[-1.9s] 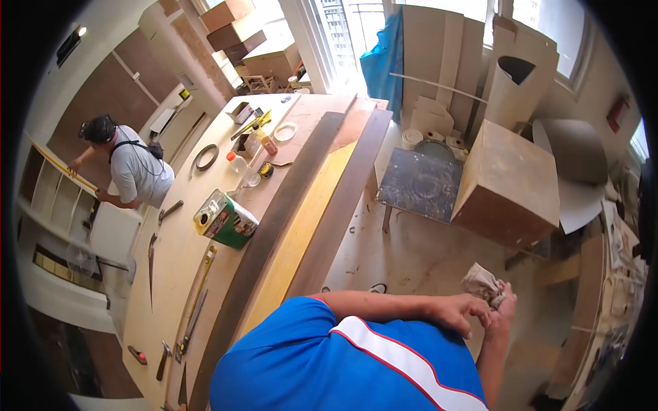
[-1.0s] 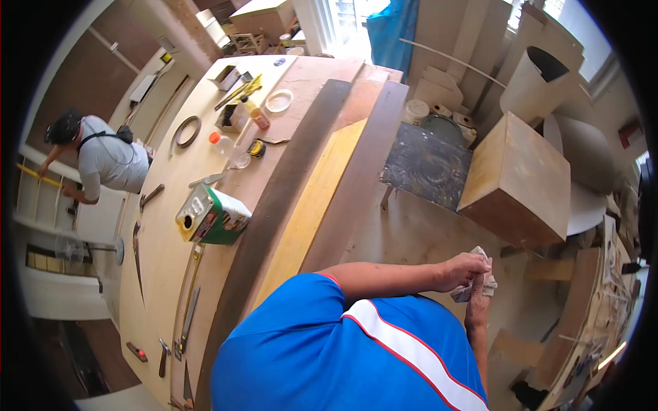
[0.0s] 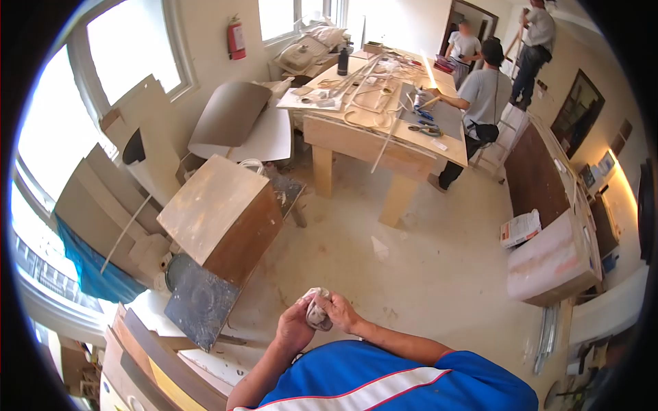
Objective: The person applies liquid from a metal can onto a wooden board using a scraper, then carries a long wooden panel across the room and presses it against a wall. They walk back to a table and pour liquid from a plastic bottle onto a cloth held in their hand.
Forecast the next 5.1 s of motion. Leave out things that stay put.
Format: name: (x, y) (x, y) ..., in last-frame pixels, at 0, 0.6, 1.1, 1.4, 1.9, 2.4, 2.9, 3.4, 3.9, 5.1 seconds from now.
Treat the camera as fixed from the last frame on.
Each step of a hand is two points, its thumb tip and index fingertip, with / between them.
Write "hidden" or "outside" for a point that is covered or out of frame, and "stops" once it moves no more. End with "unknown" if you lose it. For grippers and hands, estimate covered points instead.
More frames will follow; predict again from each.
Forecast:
crumpled off-white cloth: (317, 309) (412, 280) (443, 250) (455, 226) (469, 212) (481, 204) (485, 212) (480, 212) (462, 204) (456, 209)
left hand: (303, 301)/(317, 294) (416, 279)/(409, 281) (442, 248)/(439, 253) (457, 221)/(456, 222) (469, 201)/(470, 205) (479, 186)/(482, 197) (476, 206)/(475, 201) (473, 213)/(474, 208) (459, 204)/(458, 202) (452, 208)/(456, 207)
right hand: (316, 299)/(310, 299) (406, 281)/(410, 282) (445, 249)/(446, 251) (451, 229)/(453, 235) (471, 208)/(473, 215) (481, 206)/(480, 207) (488, 209)/(487, 212) (478, 210)/(477, 210) (459, 203)/(461, 206) (458, 208)/(462, 213)

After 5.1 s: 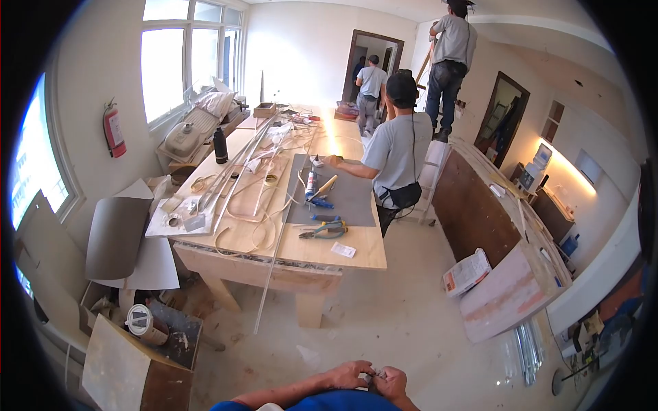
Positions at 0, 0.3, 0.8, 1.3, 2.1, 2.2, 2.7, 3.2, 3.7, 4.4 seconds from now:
crumpled off-white cloth: (371, 378) (366, 380) (353, 368) (334, 335) (330, 340) (344, 348) (354, 351) (396, 360) (459, 367) (509, 359)
left hand: (365, 383)/(372, 373) (359, 382)/(365, 371) (360, 381)/(363, 351) (345, 333)/(341, 333) (325, 318)/(335, 325) (346, 328)/(349, 332) (358, 333)/(362, 341) (406, 352)/(404, 360) (468, 356)/(467, 363) (516, 353)/(515, 359)
right hand: (375, 377)/(382, 378) (371, 378)/(378, 380) (362, 367)/(352, 364) (374, 360)/(335, 337) (421, 343)/(383, 326) (417, 342)/(379, 327) (382, 359)/(369, 335) (395, 368)/(417, 348) (488, 365)/(480, 357) (530, 368)/(518, 361)

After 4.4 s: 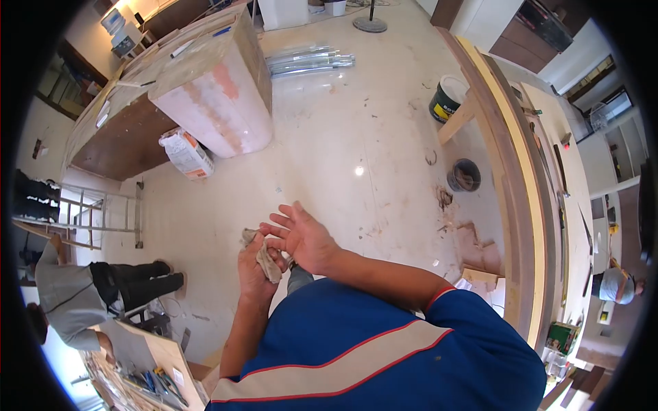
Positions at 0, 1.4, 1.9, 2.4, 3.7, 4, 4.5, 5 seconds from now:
crumpled off-white cloth: (263, 257) (103, 170) (105, 182) (88, 193) (64, 254) (63, 260) (56, 258) (55, 263)
left hand: (256, 234)/(268, 233) (96, 176)/(104, 164) (86, 216)/(91, 210) (71, 220)/(74, 220) (55, 277)/(57, 277) (57, 280)/(59, 279) (52, 280)/(54, 280) (48, 284)/(49, 285)
right hand: (297, 203)/(277, 210) (104, 173)/(104, 170) (105, 176)/(105, 175) (85, 188)/(86, 187) (63, 253)/(63, 252) (61, 257)/(61, 256) (54, 258)/(55, 258) (54, 264)/(55, 262)

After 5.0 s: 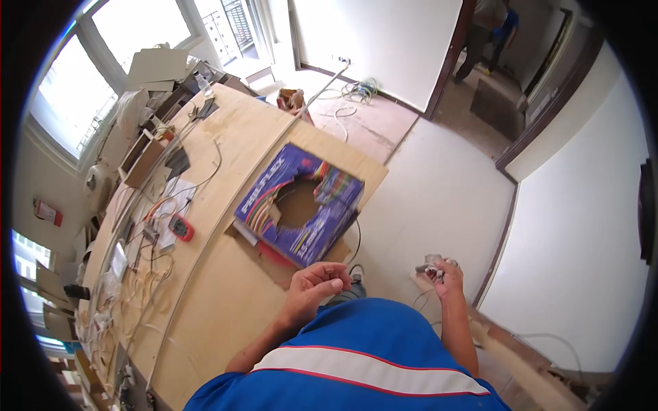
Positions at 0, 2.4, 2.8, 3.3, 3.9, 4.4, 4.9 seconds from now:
crumpled off-white cloth: (433, 269) hidden (334, 36) (307, 43) (316, 46) (319, 45) (320, 42)
clear plastic bottle with black cap: (204, 84) hidden (231, 60) (276, 40) (301, 29) stops

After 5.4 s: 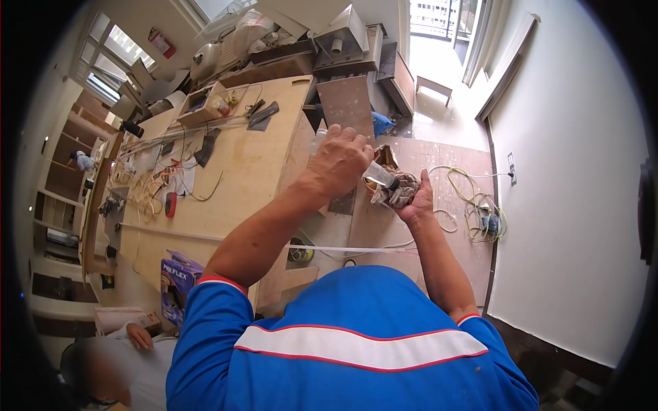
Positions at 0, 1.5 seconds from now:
crumpled off-white cloth: (397, 191) (383, 197)
clear plastic bottle with black cap: (357, 161) (327, 186)
left hand: (357, 159)/(363, 156) (344, 186)/(344, 183)
right hand: (421, 170)/(396, 167) (385, 184)/(378, 182)

